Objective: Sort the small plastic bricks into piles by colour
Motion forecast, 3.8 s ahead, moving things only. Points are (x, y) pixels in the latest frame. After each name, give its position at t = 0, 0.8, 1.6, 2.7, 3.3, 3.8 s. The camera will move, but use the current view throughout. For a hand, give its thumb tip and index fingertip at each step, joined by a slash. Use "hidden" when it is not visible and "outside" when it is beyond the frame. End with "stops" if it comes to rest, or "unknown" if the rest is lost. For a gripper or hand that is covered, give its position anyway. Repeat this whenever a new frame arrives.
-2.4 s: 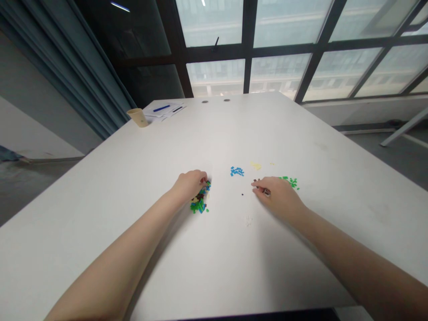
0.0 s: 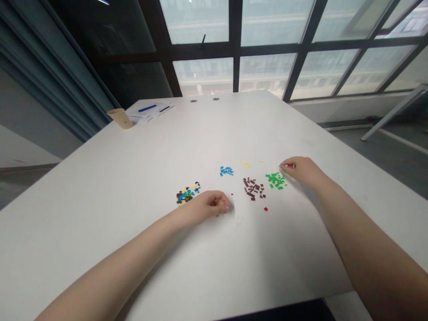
small brown brick: hidden hidden hidden (234, 207) (257, 192) hidden
left hand: (228, 208)/(227, 208) (197, 184)/(201, 185) (200, 184)/(202, 186) (236, 206)/(231, 204) (234, 200)/(232, 200) (196, 172)/(198, 171)
right hand: (282, 167)/(280, 170) (275, 169)/(275, 171) (272, 170)/(272, 172) (238, 208)/(238, 209) (259, 191)/(261, 196) (261, 182)/(263, 187)

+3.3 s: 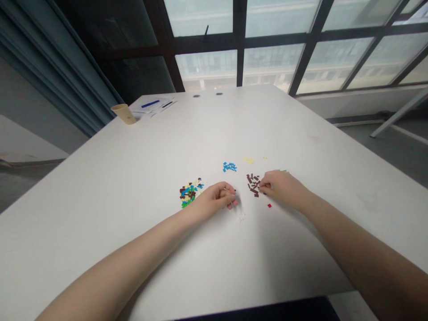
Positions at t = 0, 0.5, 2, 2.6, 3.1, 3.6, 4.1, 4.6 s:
small blue brick: hidden hidden (218, 181) (221, 166) hidden hidden hidden hidden
small brown brick: hidden hidden hidden hidden hidden hidden (240, 204) (252, 171)
left hand: (237, 196)/(234, 196) (198, 167)/(201, 167) (214, 183)/(217, 180) (219, 168)/(221, 165) (197, 176)/(202, 177) (205, 182)/(208, 184) (243, 205)/(237, 204) (217, 187)/(215, 186)
right hand: (262, 187)/(264, 193) (265, 178)/(266, 183) (251, 193)/(257, 200) (252, 194)/(258, 200) (253, 193)/(261, 200) (253, 192)/(258, 200) (244, 203)/(241, 203) (253, 173)/(251, 175)

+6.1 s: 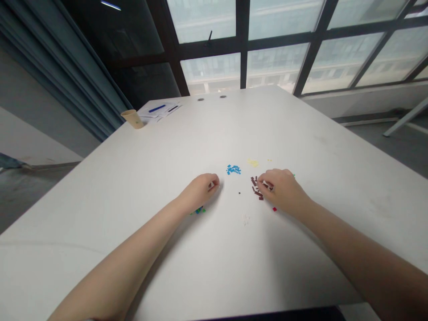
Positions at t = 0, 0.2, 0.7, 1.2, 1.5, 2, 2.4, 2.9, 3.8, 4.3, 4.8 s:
small blue brick: hidden (220, 179) (228, 167) hidden hidden hidden hidden hidden hidden hidden hidden
small white brick: hidden hidden hidden hidden hidden (238, 189) (244, 192) (263, 168) (267, 169) hidden hidden
left hand: (215, 186)/(218, 188) (217, 181)/(220, 181) (224, 169)/(227, 170) (203, 185)/(206, 186) (206, 184)/(205, 186) (238, 188)/(236, 192) (247, 190)/(242, 197) (248, 193)/(244, 195) (199, 187)/(203, 188) (203, 190)/(206, 191) (228, 189)/(232, 189)
right hand: (259, 183)/(261, 189) (257, 185)/(260, 193) (257, 187)/(260, 194) (257, 188)/(261, 196) (257, 187)/(262, 195) (250, 193)/(248, 194) (248, 196)/(248, 196) (264, 169)/(262, 170) (276, 171)/(269, 171) (271, 170)/(263, 168) (260, 181)/(254, 181)

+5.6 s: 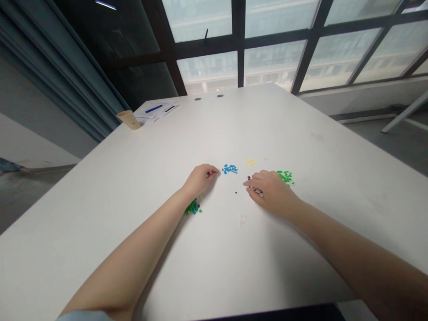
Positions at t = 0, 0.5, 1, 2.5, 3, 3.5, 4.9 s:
small white brick: hidden hidden hidden (211, 180) (239, 193) (265, 178) hidden
left hand: (216, 174)/(220, 174) (209, 176)/(219, 178) (200, 178)/(205, 178) (209, 182)/(211, 183) (242, 193)/(236, 192) (239, 192)/(236, 193) (208, 177)/(211, 178)
right hand: (250, 189)/(245, 189) (251, 188)/(246, 188) (252, 187)/(247, 187) (251, 188)/(246, 188) (242, 198)/(238, 197) (267, 176)/(267, 179) (259, 175)/(256, 177)

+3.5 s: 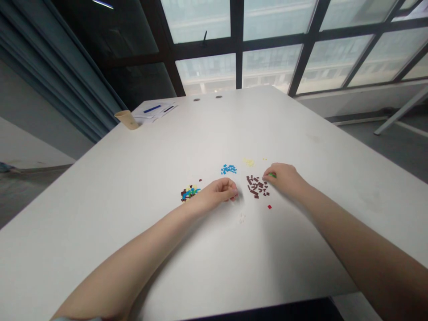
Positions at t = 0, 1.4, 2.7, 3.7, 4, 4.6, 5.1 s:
small brown brick: (200, 180) (206, 175) (248, 177) hidden hidden hidden hidden
small blue brick: hidden hidden hidden hidden hidden (236, 192) (241, 178)
left hand: (239, 191)/(236, 192) (208, 177)/(210, 178) (233, 189)/(235, 189) (195, 192)/(198, 191) (194, 189)/(197, 190) (238, 191)/(234, 191) (207, 183)/(210, 185)
right hand: (265, 175)/(266, 178) (258, 175)/(254, 177) (253, 178)/(250, 179) (268, 170)/(265, 173) (263, 172)/(261, 175) (240, 197)/(237, 194) (241, 179)/(242, 181)

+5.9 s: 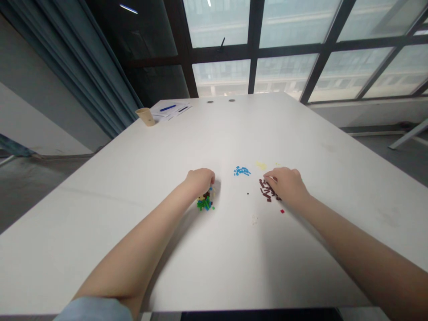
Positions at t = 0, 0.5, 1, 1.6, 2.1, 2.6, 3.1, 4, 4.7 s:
small yellow brick: hidden hidden hidden (260, 187) (267, 165) hidden hidden hidden hidden
small pale yellow brick: hidden hidden hidden hidden hidden (248, 186) (250, 187) (270, 161) hidden
left hand: (208, 184)/(212, 185) (213, 186)/(215, 189) (251, 198)/(249, 203) (256, 194)/(252, 197) (249, 194)/(247, 191) (250, 186)/(246, 182) (252, 187)/(246, 182) (228, 183)/(232, 184) (216, 192)/(216, 191)
right hand: (268, 177)/(265, 182) (277, 180)/(273, 181) (262, 197)/(257, 194) (264, 189)/(261, 190) (270, 165)/(268, 167) (263, 181)/(256, 178) (254, 187)/(251, 189) (274, 162)/(271, 162) (272, 186)/(270, 192)

